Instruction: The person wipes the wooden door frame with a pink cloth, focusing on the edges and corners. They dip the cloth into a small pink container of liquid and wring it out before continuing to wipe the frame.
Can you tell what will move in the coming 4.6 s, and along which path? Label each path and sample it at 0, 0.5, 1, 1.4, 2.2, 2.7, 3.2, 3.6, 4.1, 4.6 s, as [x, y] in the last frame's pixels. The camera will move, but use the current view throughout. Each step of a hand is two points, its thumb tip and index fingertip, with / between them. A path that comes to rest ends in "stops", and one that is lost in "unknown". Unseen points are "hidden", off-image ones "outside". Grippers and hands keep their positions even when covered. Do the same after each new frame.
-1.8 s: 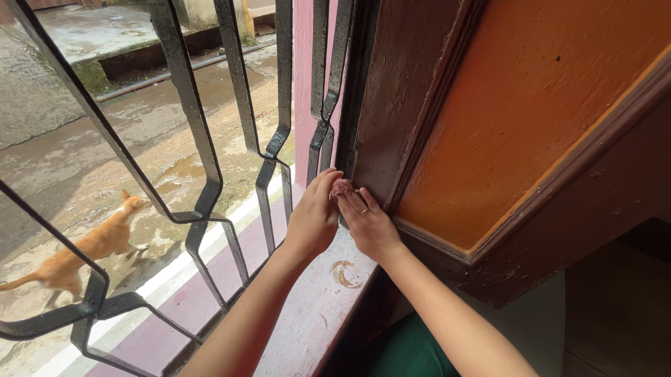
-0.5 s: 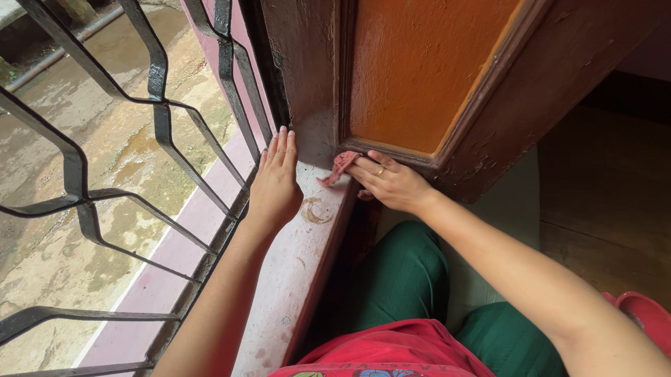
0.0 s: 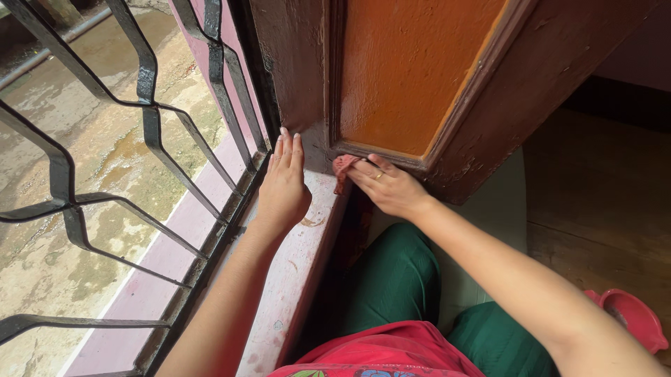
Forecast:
pink cloth: [343, 169] [358, 177] [393, 178] [420, 181] [480, 196] [461, 199] [440, 197] [468, 209] [402, 185] [366, 184]
left hand: [289, 182]/[294, 134] [285, 188]/[299, 144] [304, 189]/[318, 143] [328, 188]/[345, 147] [455, 209]/[456, 200] [414, 176]/[415, 174] [420, 167]/[420, 165] [423, 204]/[435, 203] [305, 164]/[324, 156] [280, 173]/[298, 165]
right hand: [366, 186]/[345, 166] [384, 194]/[369, 175] [409, 196]/[393, 175] [434, 196]/[421, 179] [459, 222]/[482, 182] [496, 224]/[499, 214] [464, 228]/[467, 211] [470, 214]/[483, 196] [412, 199]/[406, 193] [385, 204]/[375, 192]

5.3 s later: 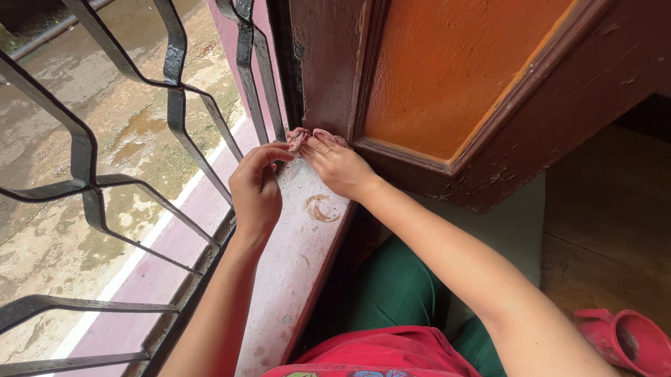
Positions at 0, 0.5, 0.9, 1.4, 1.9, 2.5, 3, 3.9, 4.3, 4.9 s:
pink cloth: [301, 139] [397, 180] [480, 194] [611, 320] [594, 376] [663, 374] [618, 356] [645, 366] [634, 367] [637, 367]
left hand: [269, 164]/[290, 157] [303, 166]/[322, 162] [381, 181]/[406, 172] [547, 279]/[572, 289] [619, 356]/[630, 365] [648, 340]/[655, 347] [615, 347]/[630, 333] [641, 362]/[634, 340] [625, 366]/[617, 361] [622, 369]/[637, 344]
right hand: [319, 166]/[304, 143] [409, 196]/[403, 186] [485, 212]/[479, 200] [636, 331]/[642, 316] outside outside [618, 356]/[614, 354] outside/[648, 374] [648, 369]/[657, 364] [649, 369]/[655, 364]

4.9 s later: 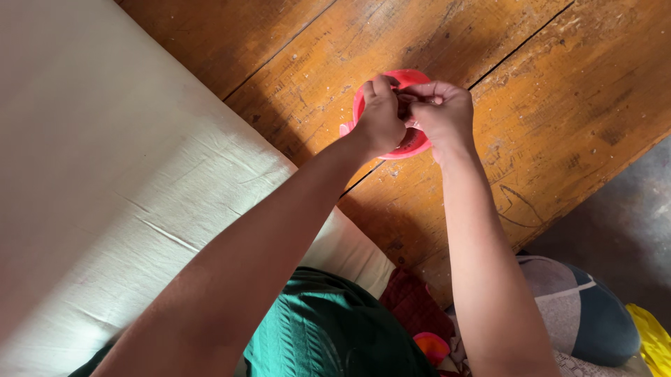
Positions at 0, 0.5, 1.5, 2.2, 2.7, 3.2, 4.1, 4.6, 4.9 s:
pink cloth: [406, 108] [413, 119] [397, 132] [424, 109] [412, 119] [414, 112] hidden hidden hidden
left hand: [403, 120]/[395, 81] [405, 122]/[412, 100] [400, 135]/[389, 140] [402, 111]/[403, 99] [398, 126]/[395, 130] [406, 124]/[399, 115] unknown
right hand: [409, 103]/[408, 93] [414, 130]/[403, 120] [408, 112]/[413, 112] [431, 125]/[420, 115] [402, 110]/[408, 112] [427, 116]/[417, 94] unknown

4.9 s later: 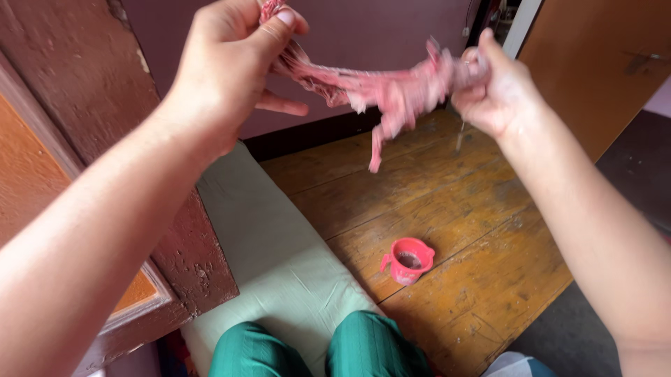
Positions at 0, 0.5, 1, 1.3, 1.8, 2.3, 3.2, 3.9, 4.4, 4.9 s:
pink cloth: [388, 92] [405, 113] [369, 167] [384, 175] [404, 174] [379, 86] [335, 124] [329, 138] [353, 138] [389, 118]
left hand: [290, 17]/[303, 34] outside/[345, 13] outside outside/[415, 15] [424, 88]/[393, 54] [327, 75]/[330, 72] [268, 19]/[270, 23] [234, 51]/[240, 52] [251, 73]/[255, 67] [258, 72]/[260, 70]
right hand: [488, 26]/[471, 57] [421, 149]/[409, 133] [413, 145]/[402, 130] [413, 107]/[403, 108] [439, 62]/[419, 78] [477, 39]/[443, 46] [395, 145]/[394, 54] [421, 122]/[422, 117] [452, 113]/[449, 109] [513, 63]/[490, 68]

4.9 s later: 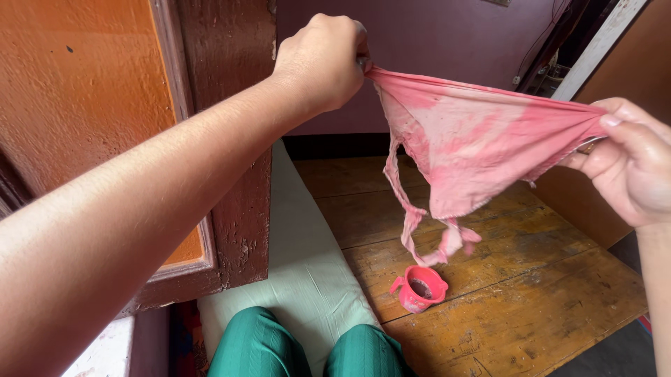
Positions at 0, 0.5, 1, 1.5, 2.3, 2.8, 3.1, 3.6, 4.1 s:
pink cloth: [467, 141] [490, 144] [476, 174] [475, 137] [409, 91] [400, 133] [399, 178] [412, 193] [410, 161]
left hand: [355, 64]/[356, 63] [381, 48]/[383, 61] [512, 146]/[488, 109] [483, 91]/[475, 58] [398, 20]/[396, 43] [408, 58]/[417, 63] [443, 108]/[429, 104] [420, 168]/[421, 146] [375, 137]/[375, 119]
right hand: [608, 120]/[582, 119] [621, 106]/[599, 114] [535, 87]/[521, 86] [503, 171]/[451, 164] [469, 214]/[454, 218] [479, 190]/[478, 166] [469, 191]/[478, 160] [475, 182]/[481, 157] [496, 187]/[502, 186]

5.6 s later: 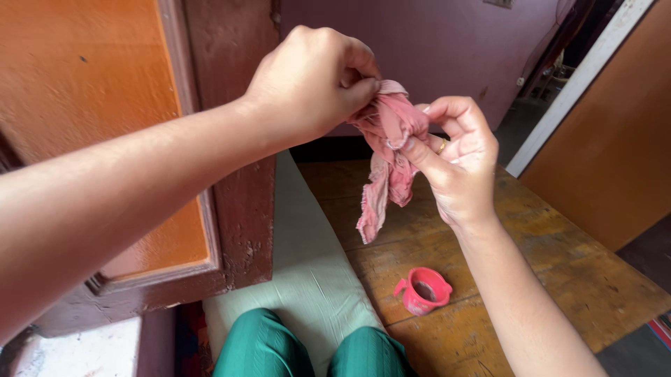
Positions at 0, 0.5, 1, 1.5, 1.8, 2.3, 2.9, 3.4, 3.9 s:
pink cloth: [390, 141] outside hidden hidden hidden hidden hidden hidden hidden
left hand: [373, 85]/[372, 80] outside unknown
right hand: [403, 136]/[426, 112] outside unknown

